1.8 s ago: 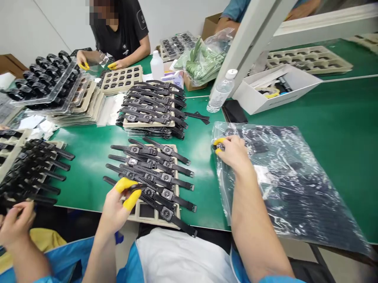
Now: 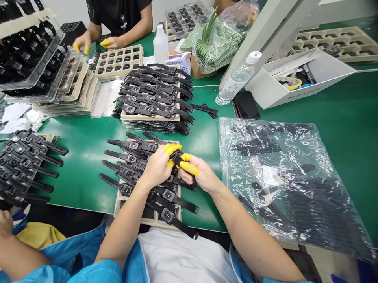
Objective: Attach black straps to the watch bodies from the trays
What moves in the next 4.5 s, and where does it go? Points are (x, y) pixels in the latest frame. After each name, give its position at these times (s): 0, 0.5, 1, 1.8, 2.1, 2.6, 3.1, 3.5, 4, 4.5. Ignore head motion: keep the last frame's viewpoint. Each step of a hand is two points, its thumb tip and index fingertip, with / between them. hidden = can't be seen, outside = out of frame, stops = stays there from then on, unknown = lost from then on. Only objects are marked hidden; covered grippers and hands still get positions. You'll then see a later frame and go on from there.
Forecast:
black smartwatch body: (175, 156) (176, 153) (177, 152) (169, 158) (147, 145) (175, 155) (176, 155) (174, 158) (162, 148) (153, 158)
black watch strap pair: (188, 170) (188, 165) (189, 161) (191, 169) (167, 159) (178, 168) (179, 164) (178, 168) (175, 153) (170, 165)
left hand: (169, 159)/(182, 148) (169, 157)/(180, 145) (173, 157)/(182, 146) (180, 161)/(177, 156) (146, 143)/(144, 141) (174, 161)/(185, 150) (174, 160)/(186, 148) (176, 162)/(185, 152) (156, 151)/(164, 138) (129, 207)/(140, 202)
right hand: (180, 161)/(181, 167) (183, 156)/(184, 162) (186, 154)/(189, 162) (185, 156)/(184, 167) (175, 164)/(178, 175) (177, 160)/(179, 165) (182, 157)/(184, 161) (178, 159)/(182, 161) (180, 159)/(178, 161) (192, 142)/(200, 131)

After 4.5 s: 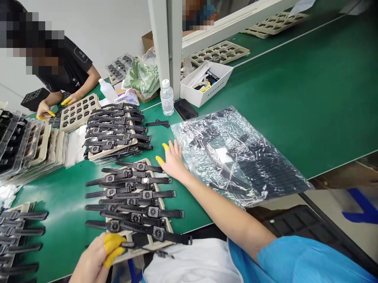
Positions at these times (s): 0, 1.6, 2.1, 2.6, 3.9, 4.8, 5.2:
black smartwatch body: (127, 244) hidden hidden hidden (137, 173) (142, 176) (142, 174)
black watch strap pair: hidden hidden (182, 145) hidden (148, 183) (151, 183) (151, 181)
clear plastic bag of black straps: (235, 156) (228, 159) stops
left hand: (116, 246)/(127, 235) (152, 256)/(150, 240) (143, 263)/(144, 255) (117, 266)/(119, 268) (140, 175)/(142, 166) (141, 181)/(146, 169) (142, 179)/(144, 167)
right hand: (158, 157)/(163, 145) (200, 140)/(198, 132) (184, 145)/(183, 136) unknown

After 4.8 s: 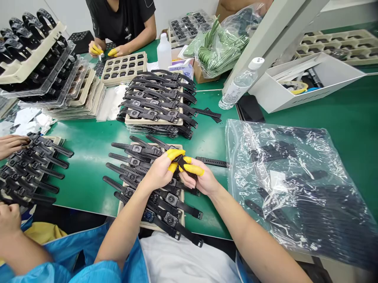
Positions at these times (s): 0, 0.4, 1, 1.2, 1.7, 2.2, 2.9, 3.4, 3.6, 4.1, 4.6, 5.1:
black smartwatch body: (178, 159) (178, 157) (178, 159) (173, 158) (130, 143) (178, 160) (179, 159) (179, 161) (179, 160) (155, 174) (156, 168) (156, 168)
black watch strap pair: (189, 171) (190, 169) (189, 171) (191, 171) (156, 161) (189, 177) (187, 173) (185, 175) (188, 175) (171, 178) (168, 174) (169, 174)
left hand: (173, 163)/(185, 153) (175, 162)/(184, 151) (176, 163)/(184, 156) (177, 163)/(179, 151) (141, 142)/(138, 143) (171, 164)/(185, 152) (173, 161)/(187, 152) (178, 164)/(186, 154) (183, 167)/(190, 152) (136, 174)/(143, 170) (111, 212)/(115, 216) (110, 206)/(112, 205)
right hand: (184, 164)/(182, 168) (186, 161)/(184, 166) (183, 160)/(184, 167) (185, 160)/(182, 165) (173, 168)/(176, 174) (179, 166)/(180, 169) (184, 161)/(185, 165) (182, 161)/(183, 164) (185, 158)/(186, 163) (173, 180)/(172, 180) (173, 180)/(171, 175) (175, 176)/(172, 173)

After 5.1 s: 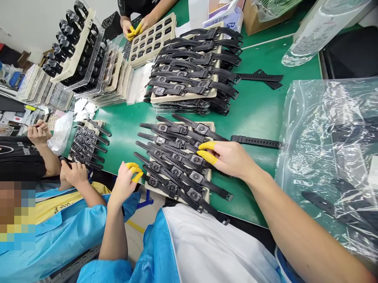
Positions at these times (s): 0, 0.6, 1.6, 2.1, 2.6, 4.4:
beige tray of strapped watches: (178, 161) (178, 164) (143, 171) (158, 120) (172, 72) (186, 79)
stack of trays of strapped watches: (193, 72) (193, 72) (193, 72) (193, 72) (193, 72) (184, 99)
left hand: (140, 174)/(141, 174) (161, 197)/(166, 195) (94, 168)/(104, 170) unknown
right hand: (200, 152)/(198, 150) (211, 144)/(206, 144) (236, 127)/(229, 125) (235, 123)/(229, 125) (237, 119)/(229, 125) (221, 110)/(218, 101)

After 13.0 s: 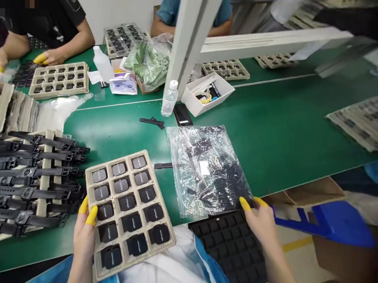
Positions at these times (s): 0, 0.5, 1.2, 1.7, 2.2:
clear plastic bag of black straps: hidden (208, 170) (214, 164) (214, 171) (202, 171)

